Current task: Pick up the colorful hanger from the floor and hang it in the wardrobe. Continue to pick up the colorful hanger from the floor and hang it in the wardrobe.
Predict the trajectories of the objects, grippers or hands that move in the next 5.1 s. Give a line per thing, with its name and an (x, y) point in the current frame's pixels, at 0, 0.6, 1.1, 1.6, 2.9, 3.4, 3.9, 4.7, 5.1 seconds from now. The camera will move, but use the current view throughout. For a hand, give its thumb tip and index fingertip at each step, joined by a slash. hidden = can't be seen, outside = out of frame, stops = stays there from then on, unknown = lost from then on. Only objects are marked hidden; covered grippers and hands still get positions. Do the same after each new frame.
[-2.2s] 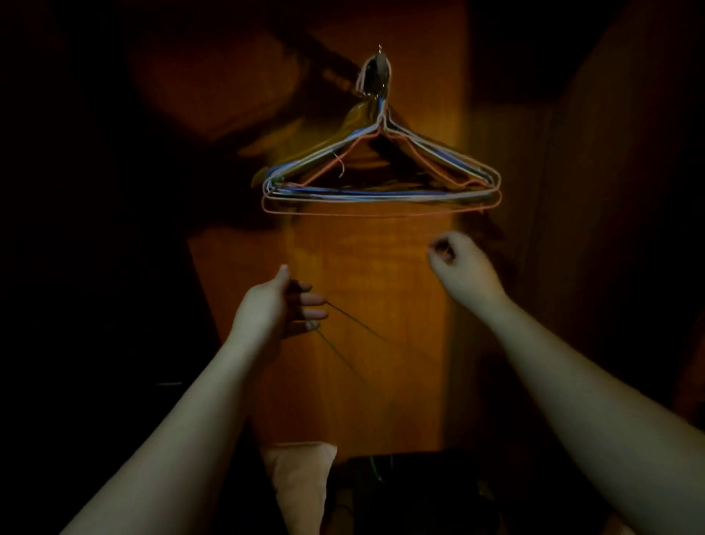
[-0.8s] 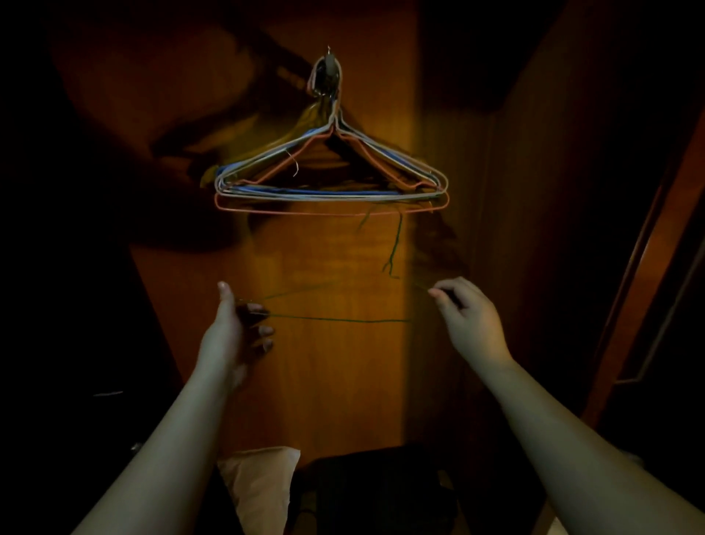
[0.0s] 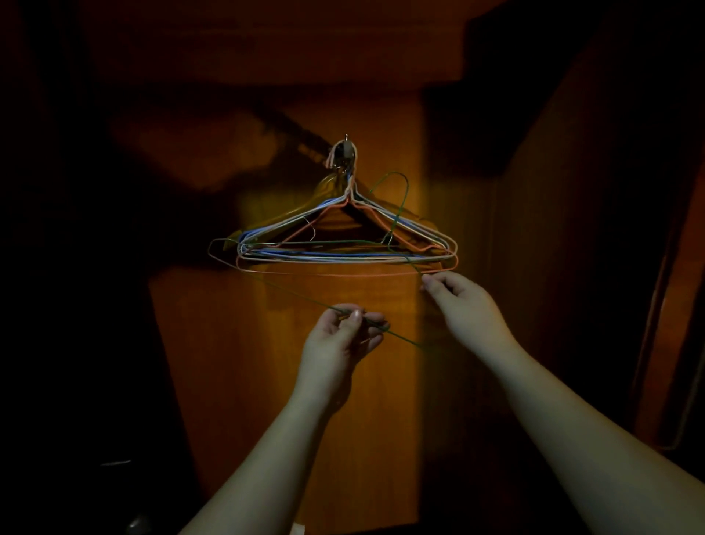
thin green wire hanger: (358, 276) (359, 252) (342, 231) (333, 196) (346, 231) hidden hidden hidden hidden
bunch of assorted hangers: (347, 232) (347, 232) (347, 232) (347, 232) (347, 232) (347, 232) (347, 229) (341, 245) (341, 245)
left hand: (355, 309)/(361, 310) (349, 283)/(338, 266) (335, 262)/(326, 257) (335, 220)/(334, 217) (340, 245)/(349, 257) (314, 231)/(295, 200) (305, 233)/(295, 206) (312, 294)/(305, 284) (379, 464)/(370, 444)
right hand: (428, 274)/(418, 289) (423, 257)/(412, 259) (401, 233)/(388, 229) (389, 176)/(381, 177) (383, 208)/(393, 214) (378, 226)/(385, 195) (380, 227)/(382, 195) (407, 287)/(409, 284) (489, 507)/(485, 489)

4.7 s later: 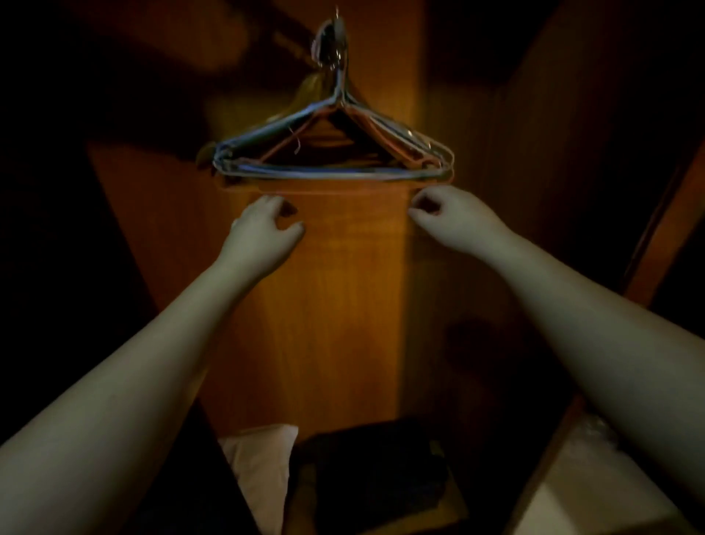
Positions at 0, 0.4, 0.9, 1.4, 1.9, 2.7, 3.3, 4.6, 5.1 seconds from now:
left hand: (303, 217)/(294, 206) (377, 381)/(367, 364) outside/(613, 532) outside outside outside outside outside outside
right hand: (408, 208)/(409, 205) (479, 412)/(473, 398) outside outside outside outside outside outside outside

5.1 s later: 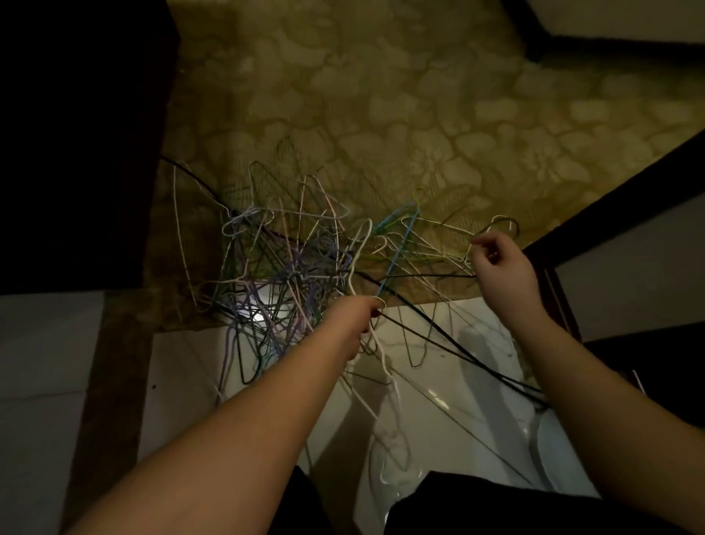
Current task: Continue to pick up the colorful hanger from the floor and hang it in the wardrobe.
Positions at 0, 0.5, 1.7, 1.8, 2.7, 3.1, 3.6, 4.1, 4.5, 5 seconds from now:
pale pink notched hanger: (369, 336) (339, 323) (230, 306) (235, 303) (126, 308) (100, 274) (119, 240) (175, 284) (212, 289) (181, 287)
blackish green notched hanger: (441, 309) (417, 298) (316, 334) (309, 334) (179, 366) (199, 330) (236, 323) (248, 374) (284, 363) (198, 391)
dark blue wire hanger: hidden hidden (136, 196) (139, 191) (108, 144) outside outside (91, 113) (144, 169) (156, 138)
purple hanger: hidden (263, 287) (263, 287) (263, 287) (160, 274) (152, 232) (221, 228) (288, 241) (248, 298) (154, 280)
left hand: (382, 307)/(384, 314) (349, 258)/(368, 274) (221, 308)/(221, 295) (218, 301)/(221, 293) (123, 284)/(134, 279) (73, 250)/(110, 237) (96, 223)/(124, 210) (163, 271)/(178, 270) (203, 264)/(208, 255) (192, 287)/(179, 273)
right hand: (475, 248)/(470, 245) (433, 239)/(434, 231) (345, 285)/(321, 296) (338, 294)/(319, 305) (233, 319)/(236, 319) (345, 233)/(331, 244) (267, 275)/(252, 280) (350, 254)/(335, 257) (295, 318)/(288, 328) (317, 266)/(321, 246)

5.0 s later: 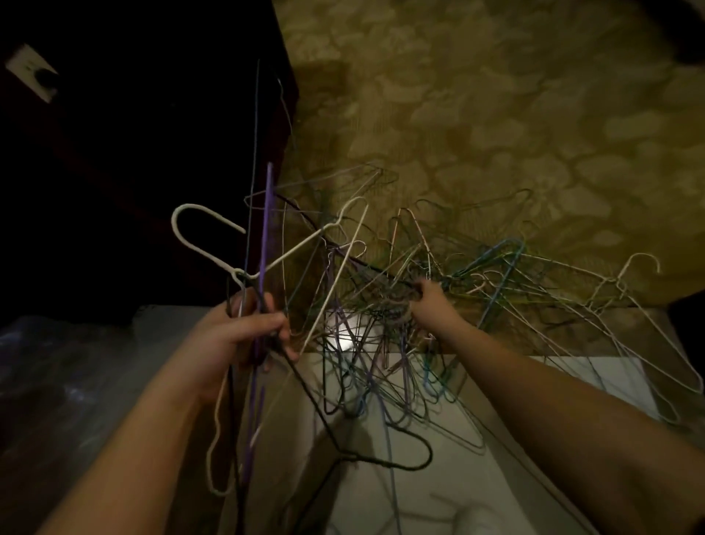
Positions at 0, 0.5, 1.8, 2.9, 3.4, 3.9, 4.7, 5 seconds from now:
pale pink notched hanger: (281, 325) (256, 326) (259, 303) hidden hidden (335, 268) (387, 305) (379, 321)
blackish green notched hanger: (286, 430) (262, 426) (306, 386) hidden hidden (396, 357) (454, 394) (447, 406)
dark blue wire hanger: (273, 193) (251, 203) (205, 173) hidden hidden (302, 150) (341, 160) (339, 178)
purple hanger: (260, 320) (233, 337) (260, 333) hidden hidden (344, 297) (400, 347) (392, 363)
green wire hanger: (474, 226) (474, 226) (437, 223) (525, 232) stops
white wire hanger: (611, 309) (611, 309) (611, 309) (611, 309) (604, 313) (648, 298) (677, 301) (658, 366)
left hand: (290, 330)/(280, 309) (259, 316)/(243, 324) (266, 274)/(273, 294) unknown
right hand: (406, 303)/(411, 282) (395, 305)/(378, 291) (456, 242)/(460, 241) (530, 305)/(540, 288) (599, 354)/(605, 362) (655, 339)/(645, 347) (688, 354)/(679, 370) (614, 388)/(607, 400)

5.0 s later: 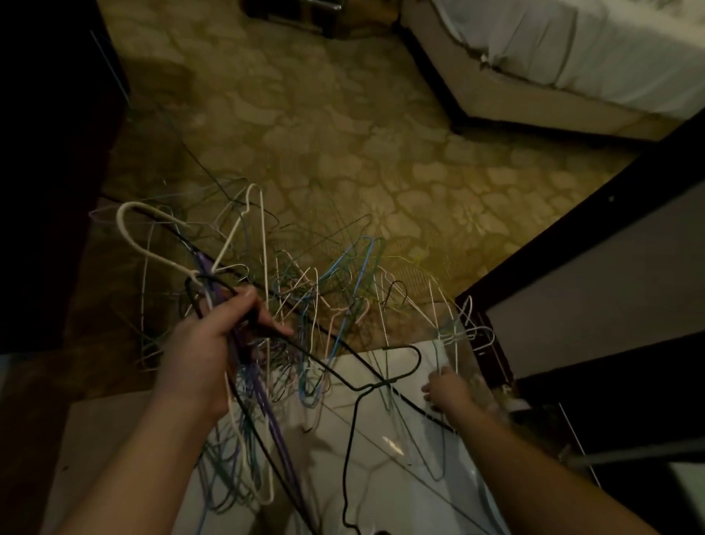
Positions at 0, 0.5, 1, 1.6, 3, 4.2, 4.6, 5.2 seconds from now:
pale pink notched hanger: (237, 336) (211, 349) (249, 344) (322, 363) (468, 346) (288, 358) (255, 353) (244, 348)
blackish green notched hanger: (303, 403) (274, 419) (291, 433) (373, 438) (499, 473) (346, 448) (283, 462) (274, 462)
dark blue wire hanger: (187, 199) (161, 216) (220, 204) (299, 213) (494, 224) hidden hidden hidden
purple hanger: (251, 375) (224, 388) (248, 390) (332, 374) (452, 314) (306, 398) (258, 382) (258, 383)
white wire hanger: (449, 342) (434, 344) (456, 308) (428, 283) (542, 252) (358, 293) (343, 322) (360, 339)
lime green wire hanger: hidden hidden (466, 334) (408, 272) (559, 295) (335, 258) (312, 274) (312, 283)
left hand: (258, 293)/(263, 305) (233, 305)/(241, 315) (273, 309)/(276, 323) (359, 309)/(361, 321) (531, 326)/(514, 328) (336, 303)/(333, 305) (275, 307)/(287, 323) (269, 331)/(237, 336)
right hand: (427, 364)/(424, 374) (430, 373)/(422, 380) (453, 364)/(440, 368) (397, 338)/(397, 367) (562, 280)/(542, 293) (346, 338)/(330, 312) (352, 295)/(359, 277) (356, 297)/(342, 311)

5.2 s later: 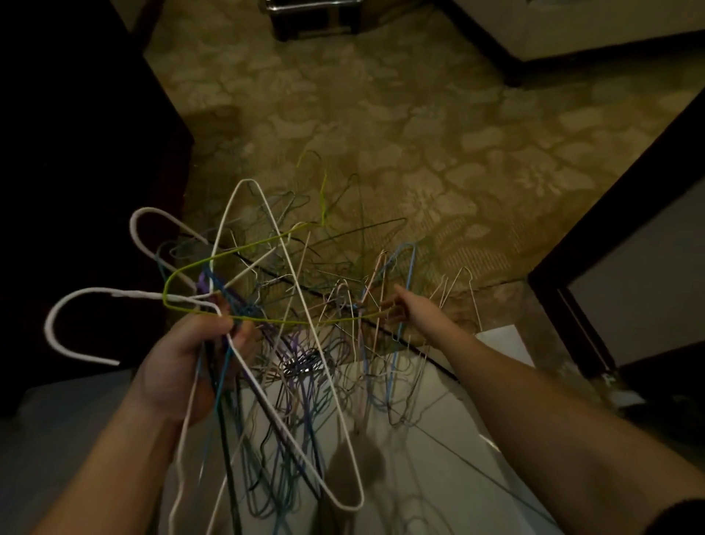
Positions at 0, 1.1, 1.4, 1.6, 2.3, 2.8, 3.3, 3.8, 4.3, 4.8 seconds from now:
pale pink notched hanger: (226, 353) (189, 362) (188, 364) (184, 370) (173, 374) (191, 372) (124, 353) hidden hidden hidden
blackish green notched hanger: (259, 463) (175, 443) (172, 446) (165, 452) (152, 450) (178, 453) (146, 470) hidden hidden hidden
dark blue wire hanger: hidden (186, 241) (183, 243) (179, 248) (170, 247) (138, 232) (98, 213) hidden hidden hidden
purple hanger: (242, 386) (210, 391) (204, 394) (200, 400) (195, 400) (196, 419) (145, 390) hidden hidden hidden
white wire hanger: (281, 336) (245, 349) (240, 357) (234, 363) (222, 356) (236, 369) (172, 319) hidden hidden hidden
lime green wire hanger: (292, 281) (269, 282) (264, 297) (250, 301) (234, 306) (272, 319) (207, 255) outside hidden hidden
left hand: (237, 334)/(231, 341) (192, 356)/(194, 366) (183, 354)/(184, 373) (187, 343)/(208, 342) (172, 350)/(174, 362) (196, 379)/(197, 382) (133, 323)/(119, 338) unknown
right hand: (394, 289)/(383, 306) (386, 297)/(381, 297) (411, 270)/(406, 271) (403, 268)/(407, 255) (325, 305)/(324, 309) (347, 280)/(345, 283) (327, 262)/(326, 260) (189, 99)/(209, 124) unknown

